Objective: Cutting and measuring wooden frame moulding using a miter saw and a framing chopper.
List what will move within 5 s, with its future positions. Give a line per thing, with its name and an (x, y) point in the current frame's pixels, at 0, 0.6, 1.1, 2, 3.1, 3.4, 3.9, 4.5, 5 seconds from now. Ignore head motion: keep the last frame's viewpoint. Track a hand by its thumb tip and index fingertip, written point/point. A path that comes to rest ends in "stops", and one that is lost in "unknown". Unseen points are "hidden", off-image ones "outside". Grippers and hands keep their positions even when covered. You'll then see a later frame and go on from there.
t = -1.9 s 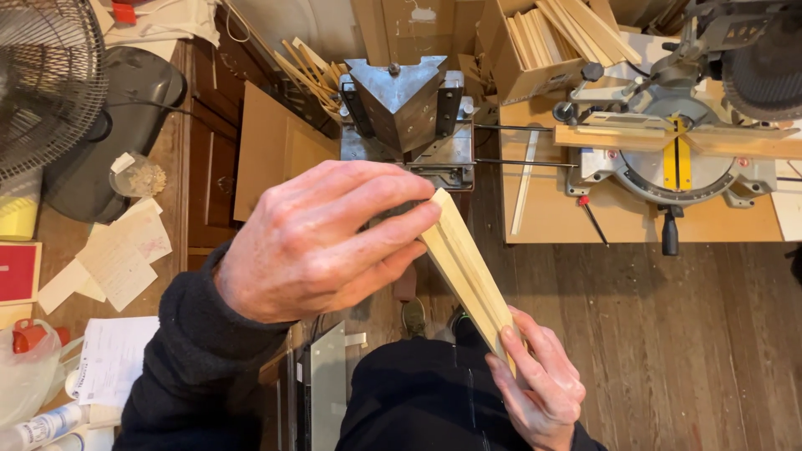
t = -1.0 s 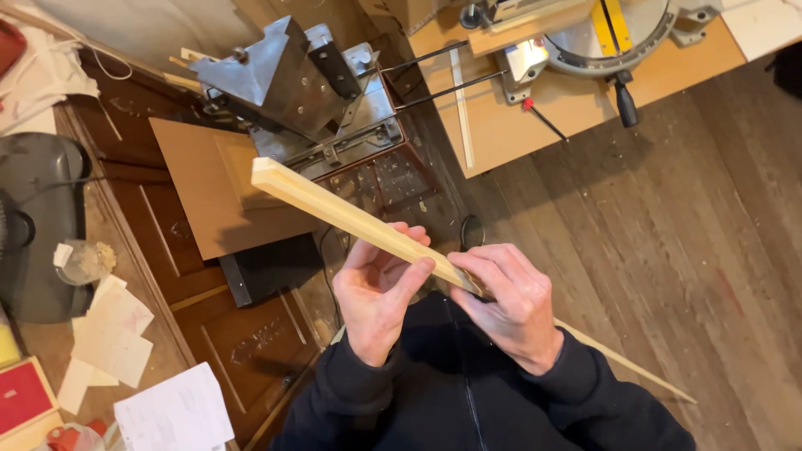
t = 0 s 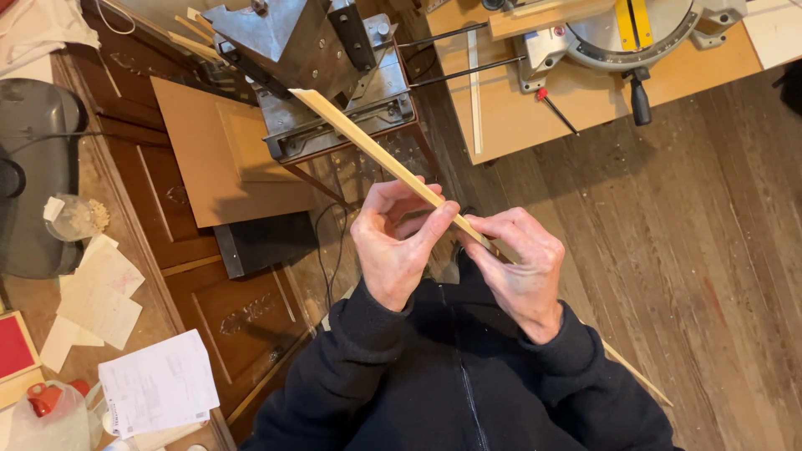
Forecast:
short mitered wooden moulding piece: (391, 165) (387, 194) (376, 201) (394, 202) (378, 205) (377, 201) (372, 169) (353, 128) (358, 146)
long wooden moulding strip: (482, 242) (498, 267) (506, 281) (502, 280) (504, 282) (493, 281) (474, 266) (452, 231) (462, 238)
black pencil with red cap: (558, 111) (558, 111) (558, 111) (558, 111) (558, 111) (558, 111) (558, 111) (550, 179) (522, 265)
left hand: (450, 212)/(422, 183) (429, 241)/(410, 196) (400, 262)/(393, 210) (407, 235)/(382, 200) (399, 257)/(381, 211) (463, 293)/(452, 224) (448, 267)/(437, 237) (428, 228)/(415, 203) (434, 240)/(426, 208)
right hand: (463, 237)/(470, 215) (458, 286)/(476, 239) (471, 304)/(482, 270) (482, 283)/(493, 268) (478, 304)/(483, 277) (479, 296)/(483, 272) (527, 169)/(533, 160) (521, 181)/(530, 180) (481, 260)/(489, 253)

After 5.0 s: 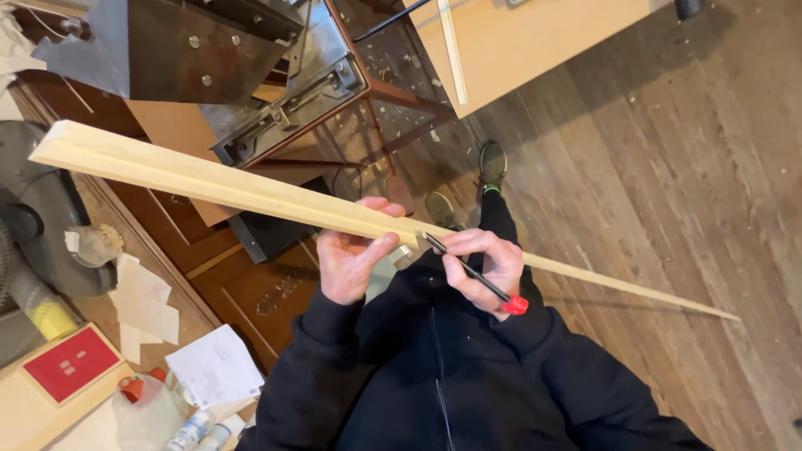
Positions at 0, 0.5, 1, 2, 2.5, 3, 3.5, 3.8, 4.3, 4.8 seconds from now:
short mitered wooden moulding piece: (226, 194) (218, 194) (216, 193) (287, 161) (424, 14) outside stops
long wooden moulding strip: (426, 231) (428, 234) (431, 236) (418, 227) (419, 200) (413, 192) (413, 179) (410, 175) (368, 209) (319, 177)
black pencil with red cap: (476, 274) (472, 282) (483, 290) (446, 247) (488, 85) (473, 55) (533, 38) (519, 28) stops
left hand: (392, 238)/(381, 201) (394, 240)/(383, 204) (393, 242)/(382, 205) (408, 222)/(403, 200) (402, 195)/(404, 182) (398, 191)/(401, 178) (391, 174)/(401, 166) (386, 169)/(398, 159) (297, 194)/(306, 181) (183, 201)/(155, 186)
right hand: (446, 256)/(453, 249) (443, 263)/(452, 254) (451, 272)/(456, 262) (418, 239)/(420, 224) (479, 83)/(480, 68) (474, 51)/(468, 37) (537, 47)/(540, 27) (535, 84)/(541, 67) (543, 252)/(551, 251) (488, 167)/(508, 161)

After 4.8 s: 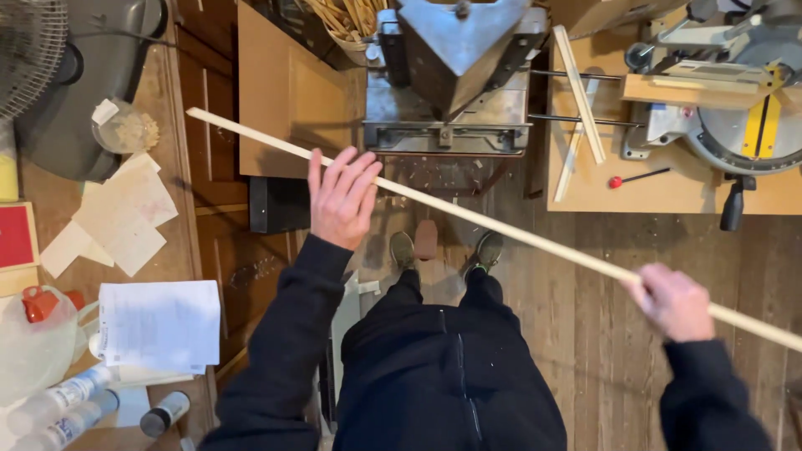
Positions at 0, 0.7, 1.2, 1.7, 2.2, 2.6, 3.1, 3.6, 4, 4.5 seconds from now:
long wooden moulding strip: (501, 227) (517, 128) (519, 120) (572, 98) (430, 145) (586, 104) (582, 111) (567, 117) (590, 120) (422, 134)
left hand: (369, 182)/(366, 158) (376, 132)/(383, 122) (382, 127)/(389, 117) (383, 131)/(377, 112) (384, 131)/(384, 113) (390, 130)/(388, 112) (384, 145)/(381, 128) (397, 146)/(396, 126) (391, 151)/(389, 131) (401, 148)/(403, 129)
right hand: (624, 284)/(641, 288) (638, 141)/(654, 139) (630, 126)/(648, 128) (632, 126)/(645, 122) (629, 125)/(643, 124) (629, 134)/(643, 132) (629, 138)/(639, 132) (621, 137)/(624, 127) (648, 145)/(654, 141) (620, 148)/(632, 142)

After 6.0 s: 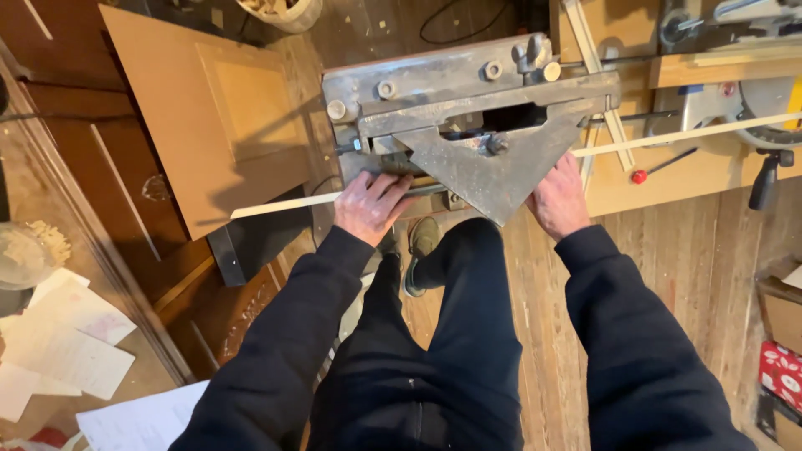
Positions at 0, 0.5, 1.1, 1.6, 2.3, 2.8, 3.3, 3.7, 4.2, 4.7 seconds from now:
long wooden moulding strip: (589, 152) (606, 149) (597, 152) (584, 162) (645, 181) (643, 176) (656, 168) (616, 169) (609, 163) (602, 166)
left hand: (413, 198)/(410, 176) (412, 195)/(410, 175) (411, 197)/(405, 189) (415, 198)/(414, 184) (427, 203)/(425, 186) stops
right hand: (523, 189)/(520, 173) (525, 195)/(525, 173) (524, 189)/(523, 170) (517, 189)/(521, 178) (519, 202)/(527, 185) (556, 170)/(559, 165) (576, 162)/(577, 157) (571, 148)/(571, 146) (597, 161)/(575, 140) (562, 140)/(560, 140)

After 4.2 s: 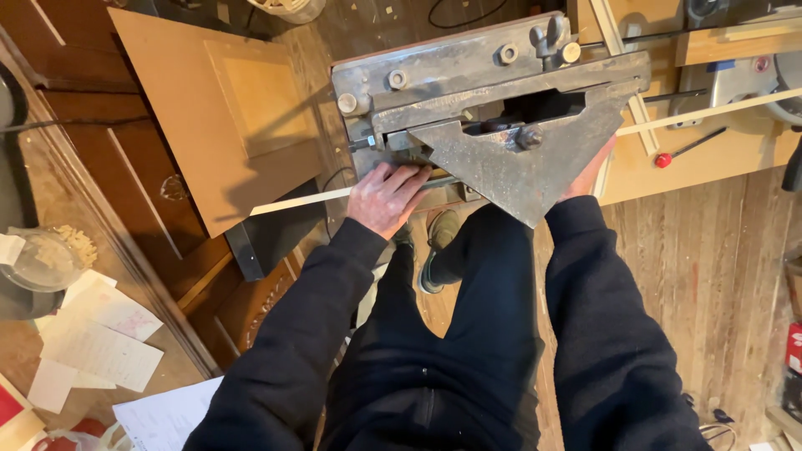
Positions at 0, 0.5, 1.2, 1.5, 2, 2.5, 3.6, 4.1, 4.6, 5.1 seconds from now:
long wooden moulding strip: (624, 130) (615, 135) (626, 113) (613, 123) (620, 112) (614, 122) (623, 111) (609, 118) (618, 112) (622, 111)
right hand: (611, 127)/(588, 105) (572, 108)/(570, 108) (615, 110)/(592, 87) (563, 97)/(568, 106) (600, 95)/(584, 95) (564, 98)/(568, 107) (605, 107)/(583, 91) (562, 94)/(565, 104) (604, 102)/(583, 87) (602, 108)/(581, 90)

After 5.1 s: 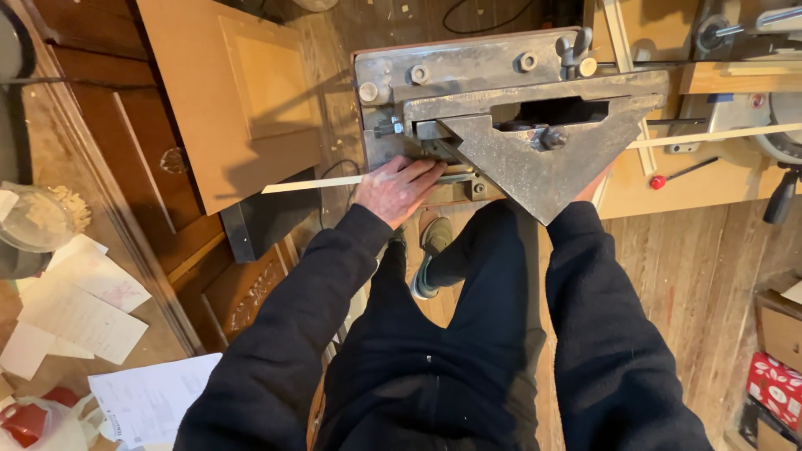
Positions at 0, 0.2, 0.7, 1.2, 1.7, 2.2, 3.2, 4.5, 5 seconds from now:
short mitered wooden moulding piece: (625, 65) (625, 65) (625, 65) (625, 65) (625, 65) (625, 65) hidden (770, 21) (772, 18)
long wooden moulding strip: (633, 144) (633, 144) (622, 147) (629, 146) (679, 158) outside stops
short pale mitered moulding piece: hidden hidden hidden hidden hidden (366, 203) (514, 437) hidden hidden
left hand: (432, 186)/(443, 163) (433, 185)/(443, 163) (431, 185)/(441, 165) (431, 188)/(442, 167) (440, 194)/(445, 170) (410, 216)/(415, 203) (537, 409)/(566, 356) unknown
right hand: (608, 142)/(590, 123) (609, 141)/(591, 123) (576, 124)/(577, 135) (582, 126)/(577, 126) (603, 151)/(599, 135) (651, 220)/(683, 213) unknown

